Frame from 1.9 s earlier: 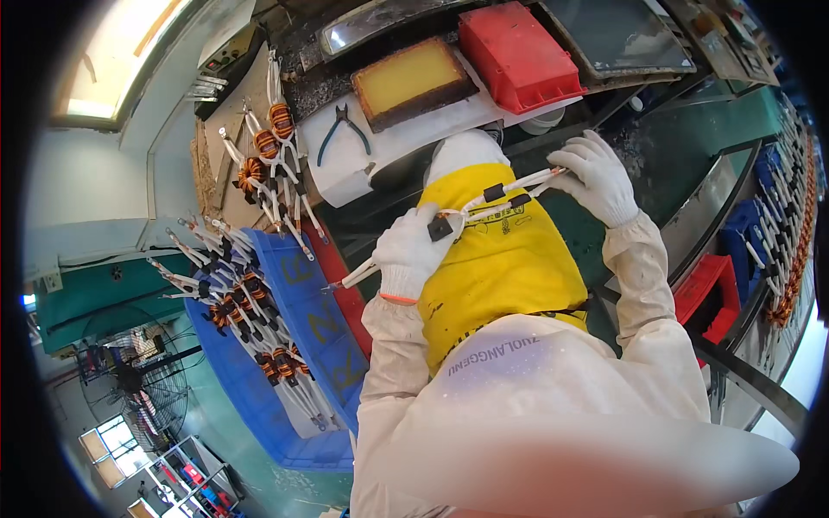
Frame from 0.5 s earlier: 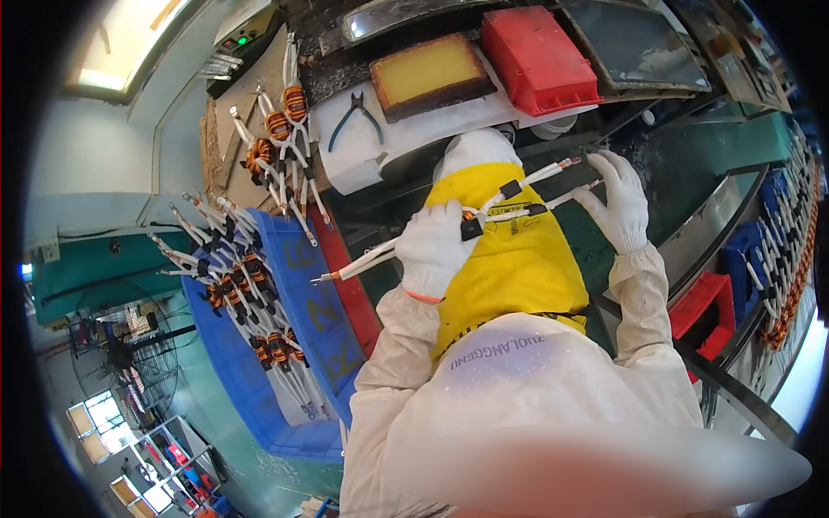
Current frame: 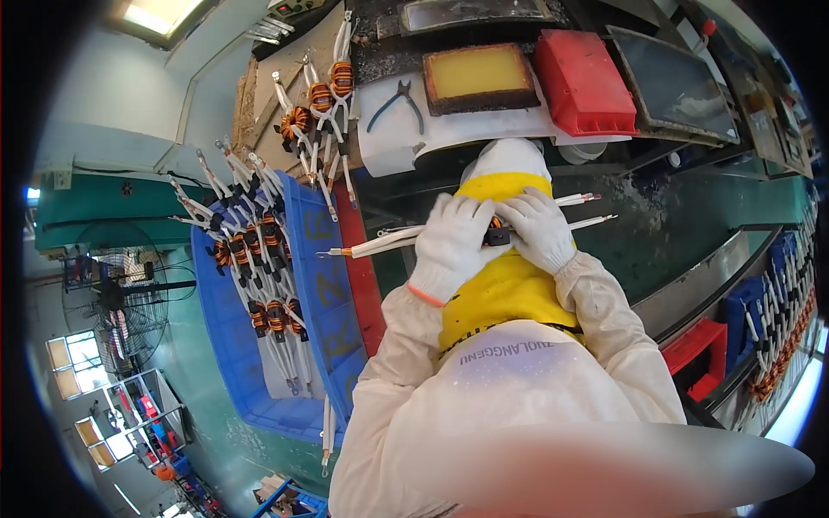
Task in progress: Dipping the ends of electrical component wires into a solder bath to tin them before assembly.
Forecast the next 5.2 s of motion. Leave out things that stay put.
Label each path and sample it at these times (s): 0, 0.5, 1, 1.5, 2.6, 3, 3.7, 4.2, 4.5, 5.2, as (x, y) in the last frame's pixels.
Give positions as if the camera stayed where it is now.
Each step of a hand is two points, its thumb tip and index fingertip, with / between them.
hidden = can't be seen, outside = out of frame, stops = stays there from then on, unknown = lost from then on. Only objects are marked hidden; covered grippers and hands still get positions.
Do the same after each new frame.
copper toroidal coil with white leads: (490, 231) (492, 230) (513, 215) (502, 208) (499, 209) (497, 212) (500, 207) stops
left hand: (499, 242)/(486, 207) (488, 236)/(470, 220) (513, 211)/(501, 194) (448, 209)/(452, 208) (405, 195)/(424, 206) (418, 173)/(424, 177) (406, 178)/(417, 188) (401, 167)/(419, 183) (418, 167)/(430, 183) (408, 180)/(421, 193)
right hand: (511, 234)/(497, 207) (512, 236)/(502, 206) (508, 245)/(501, 188) (497, 226)/(503, 185) (487, 227)/(501, 192) (486, 228)/(498, 195) (488, 224)/(502, 191) stops

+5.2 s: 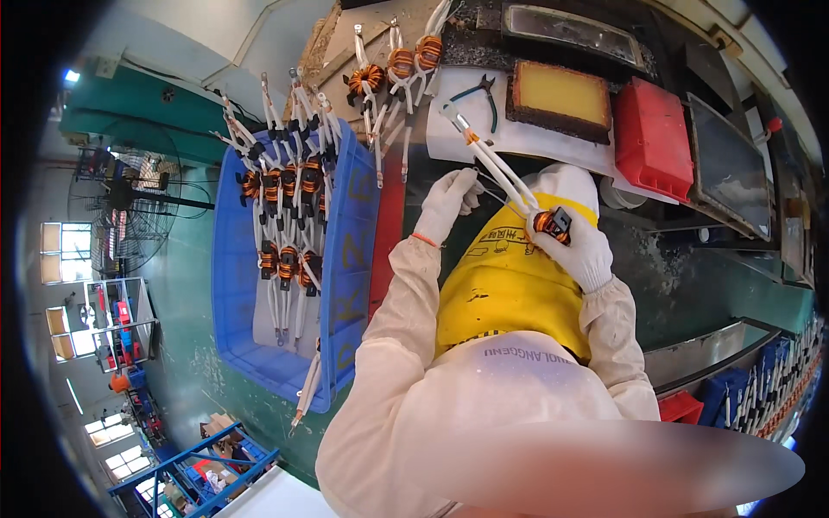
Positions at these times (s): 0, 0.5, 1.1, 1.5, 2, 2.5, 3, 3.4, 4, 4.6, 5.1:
left hand: (470, 172)/(476, 188) (480, 177)/(491, 149) (463, 187)/(464, 153) (456, 172)/(452, 144) (490, 205)/(501, 167) (524, 221)/(533, 209) (519, 215)/(521, 207) (496, 223)/(505, 207) (491, 231)/(492, 227) (483, 228)/(486, 225) (513, 229)/(521, 227)
right hand: (537, 236)/(557, 215) (534, 236)/(554, 212) (531, 237)/(550, 212) (535, 236)/(554, 212) (531, 239)/(549, 217) (554, 251)/(585, 210) (543, 250)/(566, 220) (546, 243)/(566, 223) (542, 246)/(563, 225) (541, 246)/(564, 225) (549, 248)/(571, 224)

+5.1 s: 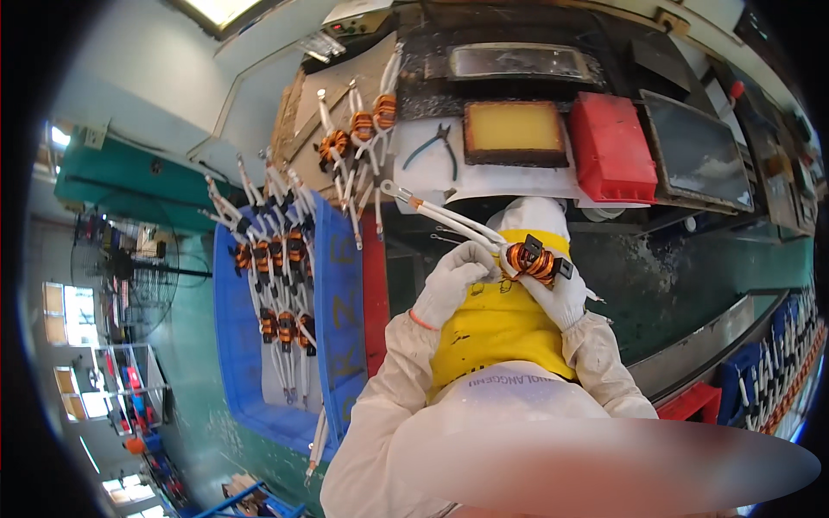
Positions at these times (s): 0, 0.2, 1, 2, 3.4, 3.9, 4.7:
copper toroidal coil with white leads: (532, 260) (563, 242) (628, 142) (624, 137) (625, 139) (625, 131) (621, 107)
left hand: (482, 271)/(489, 267) (509, 254)/(517, 250) (589, 154)/(595, 119) (591, 150)/(592, 121) (591, 151)/(592, 121) (602, 141)/(596, 101) (606, 111)/(603, 89)
right hand: (523, 281)/(541, 253) (554, 260)/(574, 233) (624, 160)/(638, 139) (623, 153)/(635, 129) (624, 154)/(636, 130) (621, 145)/(639, 131) (611, 117)/(635, 117)

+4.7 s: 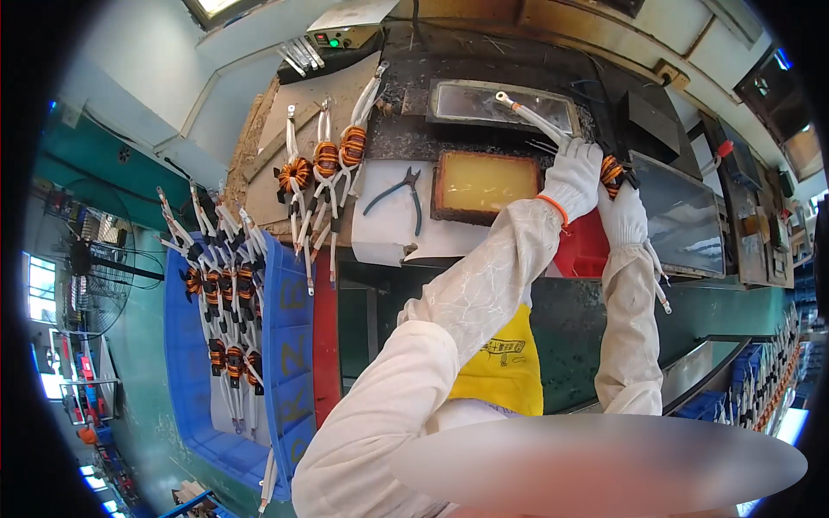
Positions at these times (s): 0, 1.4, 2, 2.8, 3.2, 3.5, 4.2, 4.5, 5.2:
copper toroidal coil with white leads: (609, 174) (604, 164) (598, 157) stops

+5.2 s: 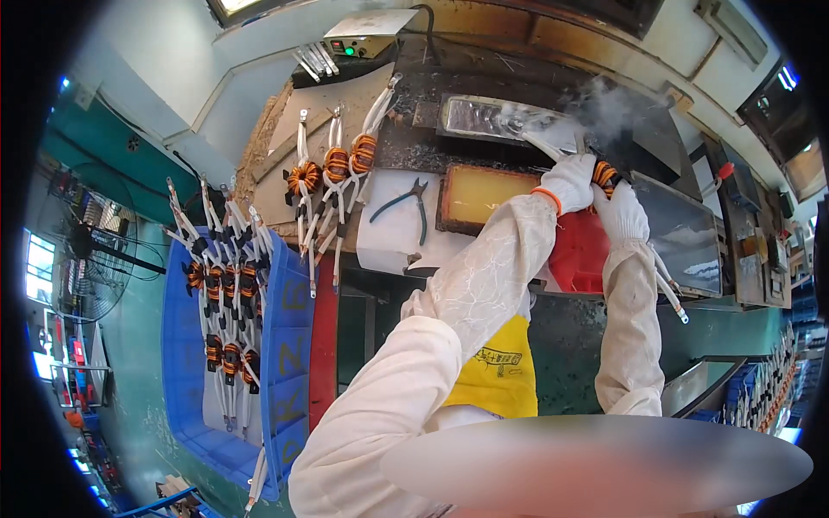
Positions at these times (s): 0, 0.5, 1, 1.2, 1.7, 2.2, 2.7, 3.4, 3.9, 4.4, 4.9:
copper toroidal coil with white leads: (600, 176) (601, 176) (606, 182) (606, 185) (604, 194) (597, 169) (599, 165) (600, 163) (601, 164) (603, 170) (606, 187)
left hand: (587, 182)/(586, 167) (587, 184)/(586, 167) (589, 187)/(590, 167) (591, 187)/(593, 166) (572, 201)/(586, 169) (414, 213)/(414, 204) (410, 214)/(410, 211) stops
right hand: (592, 185)/(616, 191) (593, 186)/(616, 192) (596, 190)/(616, 199) (595, 194)/(617, 201) (587, 208)/(616, 204) (584, 185)/(612, 185) (585, 179)/(609, 179) (585, 177)/(606, 173) (585, 177)/(606, 175) (587, 183)/(610, 184) (593, 196)/(611, 202)

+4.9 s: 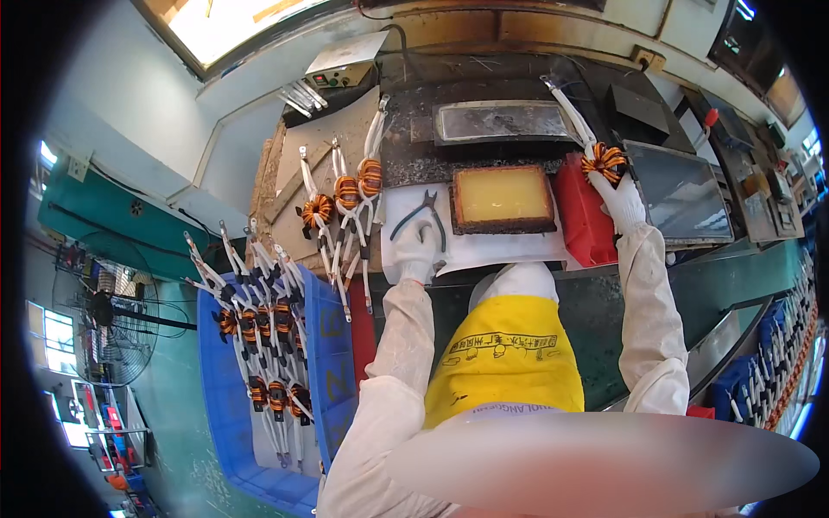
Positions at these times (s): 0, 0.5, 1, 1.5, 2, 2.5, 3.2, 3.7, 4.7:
copper toroidal coil with white leads: (604, 162) (616, 165) (612, 162) (611, 157) (590, 153) (533, 126) (625, 210) (652, 239) (633, 237)
left hand: (428, 228)/(426, 224) (418, 227)/(420, 224) (540, 188)/(541, 184) (629, 175)/(604, 165) (603, 158)/(590, 148) (551, 141)/(527, 135) (616, 230)/(625, 197) (610, 280)/(635, 238) (583, 266)/(604, 235)
right hand: (593, 173)/(611, 174) (628, 166)/(614, 179) (634, 170)/(609, 175) (630, 167)/(609, 163) (609, 167)/(593, 169) (612, 169)/(588, 170) (633, 205)/(623, 192) (672, 230)/(647, 222) (654, 225)/(640, 219)

